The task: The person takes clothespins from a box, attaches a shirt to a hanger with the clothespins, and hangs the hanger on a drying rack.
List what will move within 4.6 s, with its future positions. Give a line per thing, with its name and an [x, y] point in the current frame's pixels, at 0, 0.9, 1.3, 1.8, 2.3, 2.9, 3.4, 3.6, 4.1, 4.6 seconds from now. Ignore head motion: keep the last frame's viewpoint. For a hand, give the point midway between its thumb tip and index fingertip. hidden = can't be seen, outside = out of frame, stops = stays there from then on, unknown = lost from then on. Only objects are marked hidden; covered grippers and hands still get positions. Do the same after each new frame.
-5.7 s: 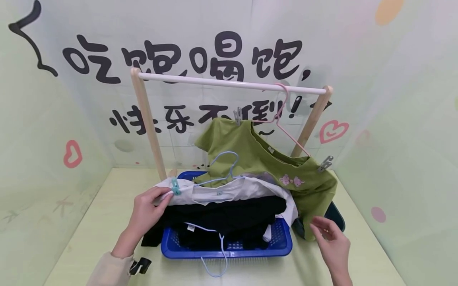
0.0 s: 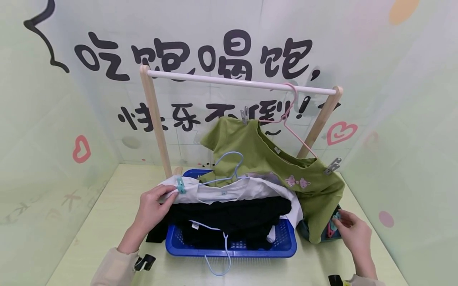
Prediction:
light blue hanger of the white shirt: [233, 176] [234, 176] [234, 176] [234, 177] [233, 177] [234, 178] [233, 178] [233, 180] [235, 173] [236, 157]
teal clothespin: [181, 186] [181, 186] [180, 186] [181, 187] [180, 187] [180, 188] [180, 188] [180, 189] [179, 181] [181, 163]
teal clothespin: [335, 220] [322, 212] [292, 196] [274, 180] [269, 180] [267, 181] [267, 182] [268, 182] [272, 179] [278, 165]
left hand: [171, 192] [171, 193] [170, 194] [170, 194] [170, 194] [170, 195] [170, 195] [170, 195] [170, 187] [172, 169]
right hand: [330, 215] [315, 207] [290, 193] [272, 179] [267, 178] [264, 180] [264, 183] [266, 187] [272, 184] [280, 175]

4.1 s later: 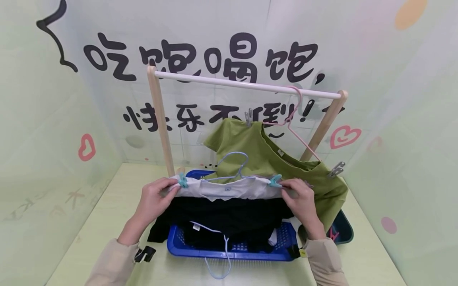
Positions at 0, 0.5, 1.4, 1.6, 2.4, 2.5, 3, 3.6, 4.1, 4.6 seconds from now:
white shirt: [235, 189] [235, 187] [243, 167] [244, 164] [242, 173] [241, 173] [243, 172] [244, 172] stops
light blue hanger of the white shirt: [238, 175] [240, 158] [262, 115] [262, 110] [256, 120] stops
teal clothespin: [182, 181] [185, 163] [205, 113] [206, 109] [205, 120] [205, 120] [208, 120] stops
teal clothespin: [275, 181] [282, 167] [300, 138] [301, 133] [292, 141] stops
left hand: [173, 186] [176, 169] [196, 119] [196, 114] [197, 124] [197, 124] [201, 125] [196, 126] [187, 155] [167, 192]
right hand: [275, 186] [283, 177] [302, 149] [302, 146] [295, 154] [295, 154] [294, 155] [304, 163] [328, 184] [349, 202]

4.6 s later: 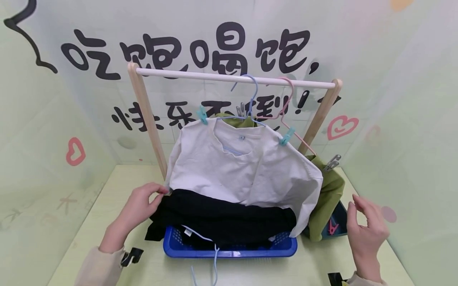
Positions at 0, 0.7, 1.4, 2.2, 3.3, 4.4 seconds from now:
light blue hanger of the black shirt: [216, 249] [217, 249] [216, 249] [215, 247] [220, 209] [222, 188]
red clothespin: [332, 227] [332, 227] hidden hidden [336, 214] [342, 216]
left hand: [159, 194] [153, 221] [159, 223] [157, 213] [155, 203] [155, 202]
right hand: [347, 198] [331, 212] [324, 223] [322, 218] [326, 214] [334, 213]

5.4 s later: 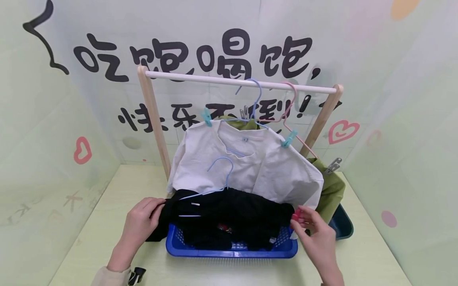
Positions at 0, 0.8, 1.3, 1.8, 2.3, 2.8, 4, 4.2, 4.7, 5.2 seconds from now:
black shirt: [228, 214] [225, 217] [220, 221] [232, 215] [233, 215] [234, 214] [225, 217] stops
light blue hanger of the black shirt: [225, 188] [225, 188] [228, 177] [226, 190] stops
red clothespin: [298, 216] [229, 202] [200, 191] [179, 192] [169, 199] stops
right hand: [288, 214] [222, 200] [194, 187] [174, 188] [163, 197] [162, 199] [216, 197] [234, 200] [266, 207] [295, 216]

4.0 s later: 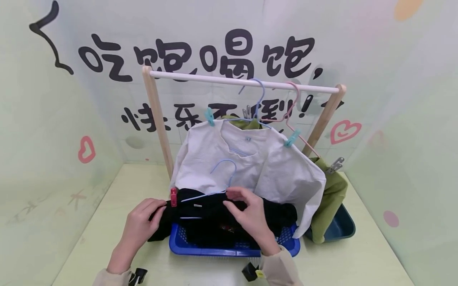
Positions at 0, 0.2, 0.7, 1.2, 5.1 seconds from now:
right hand: [219, 196] [237, 199] [269, 206] [297, 215] unknown

